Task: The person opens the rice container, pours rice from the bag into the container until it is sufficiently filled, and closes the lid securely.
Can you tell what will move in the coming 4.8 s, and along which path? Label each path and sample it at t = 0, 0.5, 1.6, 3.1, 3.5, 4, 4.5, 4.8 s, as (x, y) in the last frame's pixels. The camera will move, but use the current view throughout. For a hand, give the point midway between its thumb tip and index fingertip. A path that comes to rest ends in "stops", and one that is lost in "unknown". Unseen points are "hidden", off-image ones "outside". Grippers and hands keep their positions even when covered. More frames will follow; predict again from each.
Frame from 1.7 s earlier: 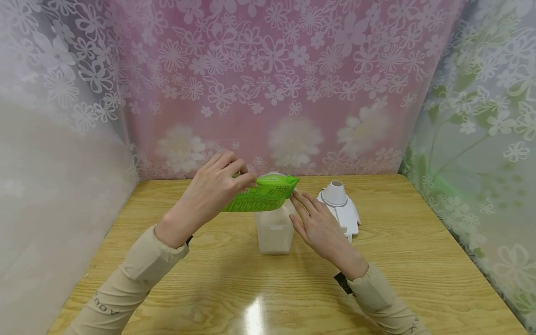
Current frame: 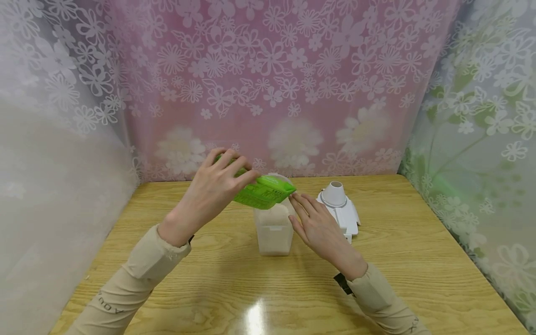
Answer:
green rice bag: (253, 186) (254, 182) (240, 190) (227, 201) (203, 208) (196, 217) (191, 218) (191, 218)
left hand: (258, 177) (258, 173) (233, 178) (213, 203) (191, 211) (185, 219) (184, 211) (196, 200)

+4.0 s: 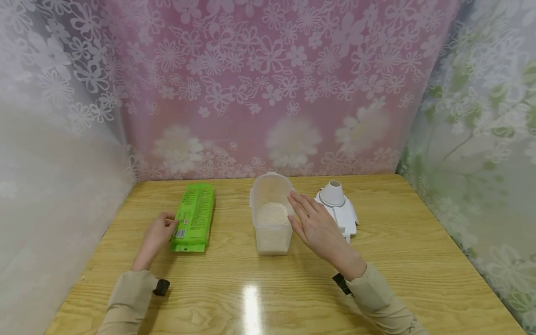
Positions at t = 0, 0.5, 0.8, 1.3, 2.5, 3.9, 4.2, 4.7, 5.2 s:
white lid with measuring cup: (337, 208) (337, 208) (337, 208) (337, 208) (337, 208) (337, 208) (329, 209) (327, 205) (328, 202)
left hand: (183, 218) (182, 210) (194, 200) (235, 191) (262, 200) (262, 200) unknown

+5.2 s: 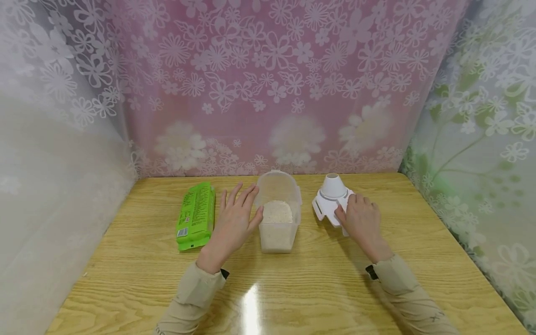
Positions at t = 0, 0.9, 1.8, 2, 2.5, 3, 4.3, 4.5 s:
white lid with measuring cup: (333, 200) (332, 187) (287, 185) (282, 187) (275, 190) (275, 194) stops
right hand: (351, 207) (354, 196) (312, 192) (306, 193) (293, 197) (285, 204) (291, 199) (301, 193)

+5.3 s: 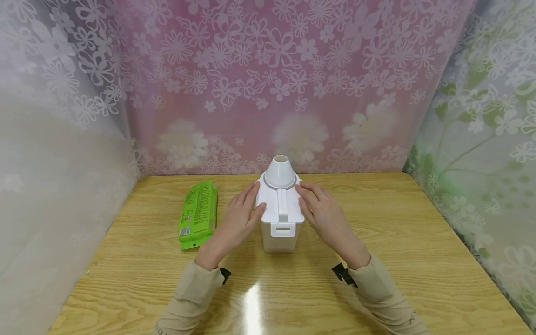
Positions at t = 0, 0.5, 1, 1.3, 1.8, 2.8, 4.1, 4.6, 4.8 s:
left hand: (267, 193) (264, 208) (264, 206) (263, 206) (262, 206) (264, 200) (273, 198) stops

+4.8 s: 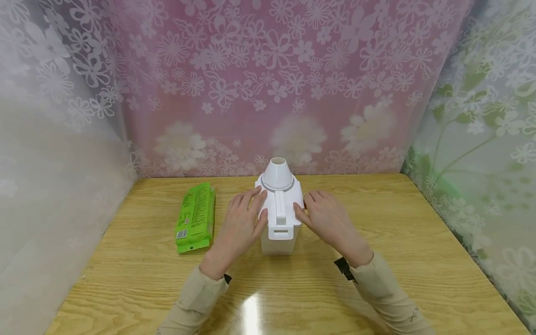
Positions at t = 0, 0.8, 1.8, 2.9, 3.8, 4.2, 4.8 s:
left hand: (272, 201) (272, 201) (272, 201) (273, 202) (287, 208) stops
right hand: (308, 209) (309, 208) (309, 210) (307, 207) (296, 174) (298, 174) (312, 183)

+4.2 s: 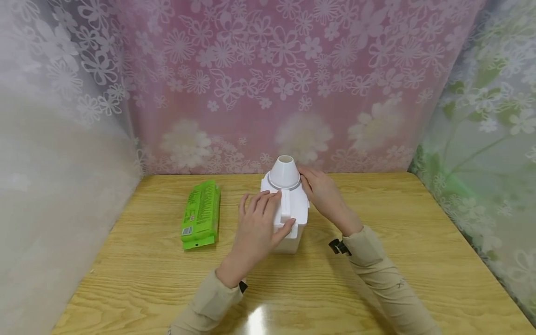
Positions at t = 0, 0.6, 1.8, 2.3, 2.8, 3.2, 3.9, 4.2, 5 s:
left hand: (293, 206) (289, 206) (277, 203) (272, 193) (270, 191) (262, 193) (264, 210) stops
right hand: (304, 173) (318, 181) (326, 185) (333, 199) (331, 204) (325, 200) stops

